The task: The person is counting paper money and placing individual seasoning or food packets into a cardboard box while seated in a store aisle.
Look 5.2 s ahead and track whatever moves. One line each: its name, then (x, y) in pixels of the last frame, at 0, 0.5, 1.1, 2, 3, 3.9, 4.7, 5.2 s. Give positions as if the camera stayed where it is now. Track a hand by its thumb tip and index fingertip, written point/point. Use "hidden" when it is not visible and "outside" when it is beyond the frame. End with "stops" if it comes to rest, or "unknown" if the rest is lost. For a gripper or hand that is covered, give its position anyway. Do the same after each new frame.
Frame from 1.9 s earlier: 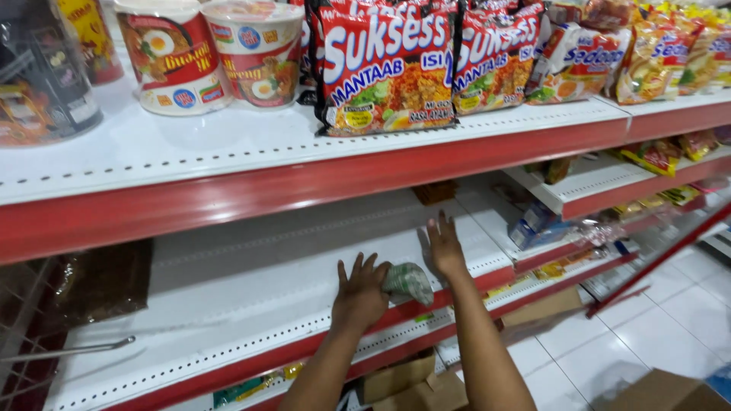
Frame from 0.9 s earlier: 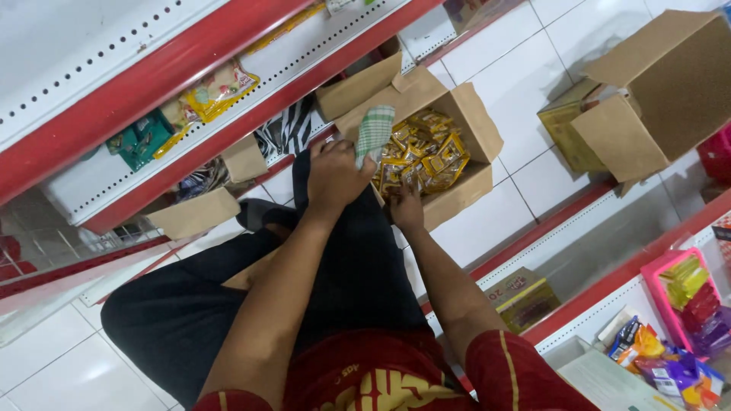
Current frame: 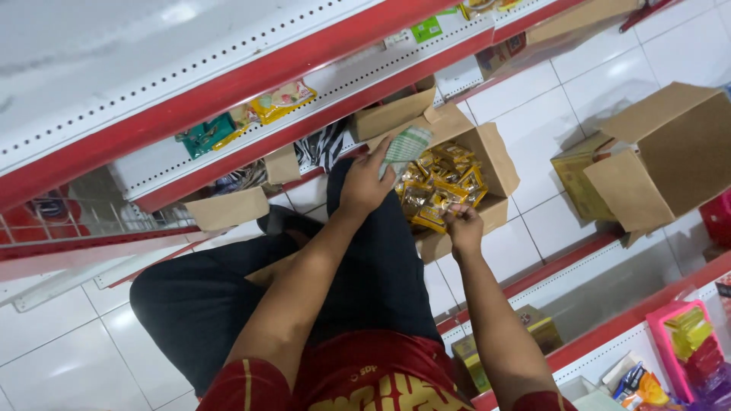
green checked cloth: (408, 145) (335, 287) (288, 272) (281, 236) (283, 258) (288, 267) (301, 297) (350, 263)
yellow-edged brown seasoning packet: (435, 212) (338, 260) (259, 264) (255, 256) (279, 262) (230, 266) (272, 234) (321, 192)
left hand: (392, 166)/(387, 133) (322, 257)/(334, 245) (245, 276)/(260, 254) (267, 270)/(267, 246) (285, 254)/(295, 239) (154, 281)/(217, 225) (277, 251)/(266, 218) (335, 253)/(360, 232)
right hand: (442, 210)/(451, 207) (336, 245)/(322, 226) (300, 254)/(282, 248) (305, 247)/(286, 220) (288, 282)/(295, 260) (317, 278)/(283, 261) (337, 294)/(283, 264) (380, 265)/(343, 210)

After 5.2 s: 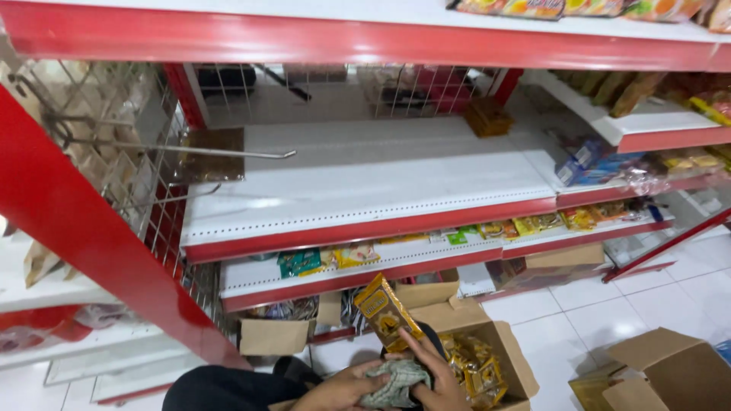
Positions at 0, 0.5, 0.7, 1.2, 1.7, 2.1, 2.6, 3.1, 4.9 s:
green checked cloth: (395, 384) (414, 202) (400, 189) (400, 189) (399, 190) (399, 189) (398, 188) (397, 189) (417, 201)
yellow-edged brown seasoning packet: (387, 313) (493, 192) (493, 172) (476, 137) (470, 121) (473, 116) (472, 114) (471, 110) (481, 125)
left hand: (383, 373)/(401, 366) (405, 212)/(409, 189) (390, 202)/(391, 180) (392, 199)/(390, 179) (391, 200)/(390, 182) (391, 198)/(389, 181) (391, 198)/(388, 181) (390, 198)/(387, 181) (409, 220)/(413, 194)
right hand: (422, 386)/(402, 328) (493, 201)/(486, 188) (483, 184)/(479, 181) (460, 166)/(470, 160) (447, 151)/(459, 140) (441, 151)/(463, 134) (437, 152)/(458, 135) (434, 151)/(458, 134) unknown

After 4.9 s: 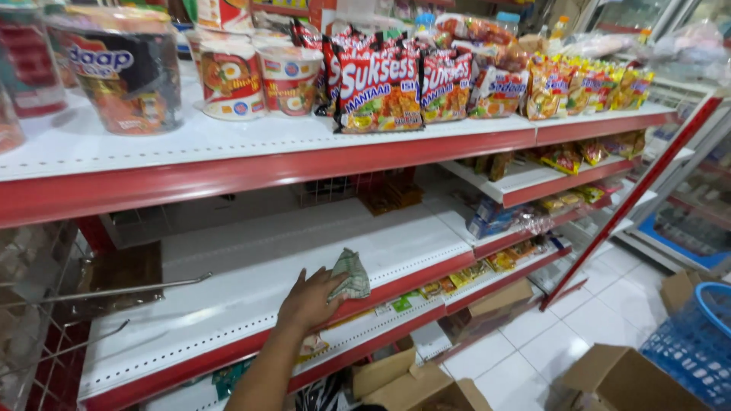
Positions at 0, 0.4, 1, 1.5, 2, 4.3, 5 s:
green checked cloth: (349, 276) (414, 374) (383, 395) (381, 400) (383, 393) outside outside
left hand: (345, 296)/(344, 271) (408, 402)/(410, 375) (386, 407)/(381, 395) (382, 408)/(378, 397) (384, 401)/(380, 389) outside outside

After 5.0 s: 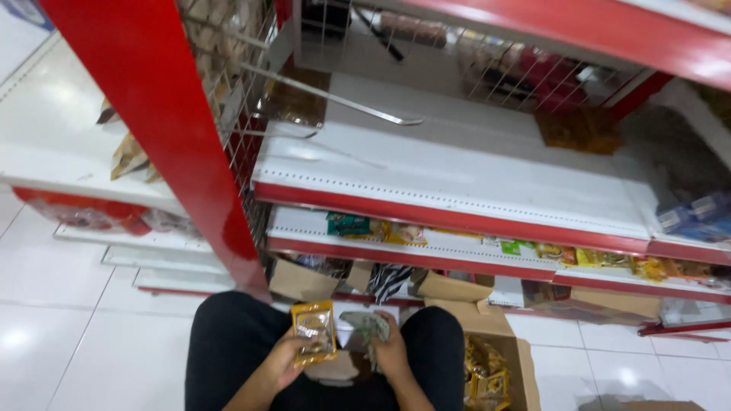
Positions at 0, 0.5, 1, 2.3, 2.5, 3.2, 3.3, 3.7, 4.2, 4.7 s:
green checked cloth: (363, 332) (362, 327) (320, 337) (283, 353) (322, 379) (387, 378) (422, 370) (501, 326) (550, 202) (547, 202)
yellow-edged brown seasoning packet: (313, 332) (312, 336) (320, 354) (290, 333) (291, 339) (397, 328) (424, 322) (583, 286) (631, 208) (583, 179)
left hand: (316, 334)/(321, 320) (300, 322)/(318, 322) (287, 315)/(323, 329) (259, 317)/(310, 312) (275, 315)/(293, 308) (389, 337)/(371, 292) (399, 366)/(380, 309) (489, 332)/(491, 309) (527, 221)/(540, 192) (529, 226)/(534, 193)
right hand: (369, 338)/(373, 314) (363, 332)/(365, 328) (337, 353)/(320, 328) (297, 367)/(287, 345) (338, 390)/(320, 373) (408, 382)/(390, 346) (432, 378)/(416, 338) (571, 326)/(568, 295) (622, 229)/(650, 215) (592, 186)/(598, 178)

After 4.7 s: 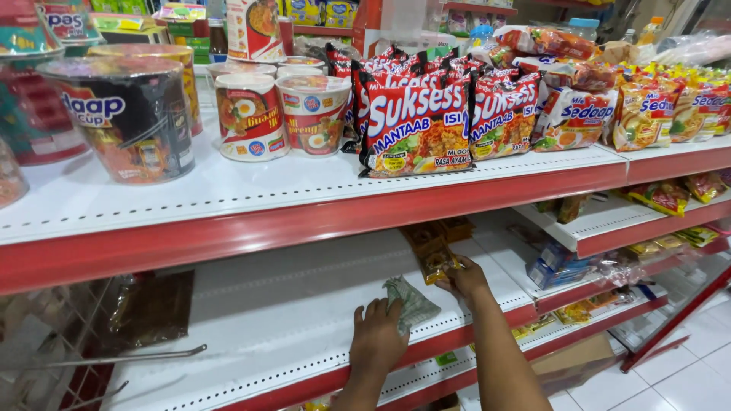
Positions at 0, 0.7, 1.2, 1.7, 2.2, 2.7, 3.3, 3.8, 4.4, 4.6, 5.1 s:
yellow-edged brown seasoning packet: (437, 261) (433, 255) (437, 254) (436, 249) (436, 251) (434, 249) (430, 251) (426, 245) (422, 237) (422, 236) (427, 230)
right hand: (445, 265)/(447, 255) (444, 262)/(444, 256) (442, 263)/(446, 251) (444, 263)/(442, 256) (442, 263)/(442, 255) (444, 263)/(442, 255) (439, 264)/(440, 257) (437, 253)/(437, 249) (449, 241)/(437, 237) (444, 239)/(435, 237) (454, 302)/(450, 301)

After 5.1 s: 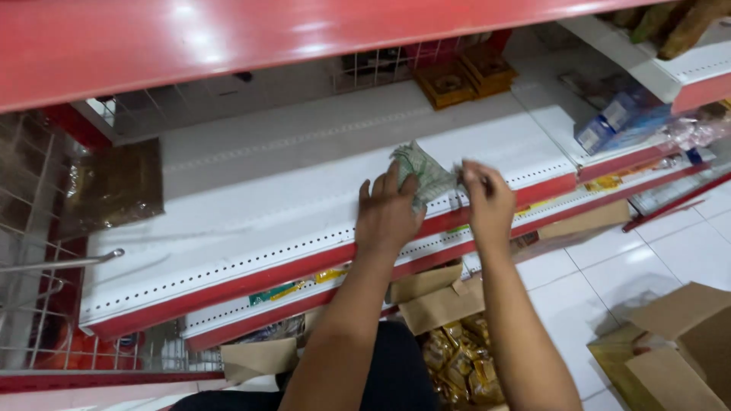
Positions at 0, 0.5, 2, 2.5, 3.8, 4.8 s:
green checked cloth: (424, 172) (464, 263) (418, 308) hidden outside outside
yellow-edged brown seasoning packet: hidden hidden (472, 369) outside outside outside
left hand: (423, 208)/(411, 179) (433, 287)/(445, 265) (402, 320)/(391, 303) outside/(331, 407) (273, 409)/(326, 395) (300, 401)/(332, 388)
right hand: (468, 177)/(463, 176) outside (479, 377)/(485, 376) outside/(362, 382) outside outside

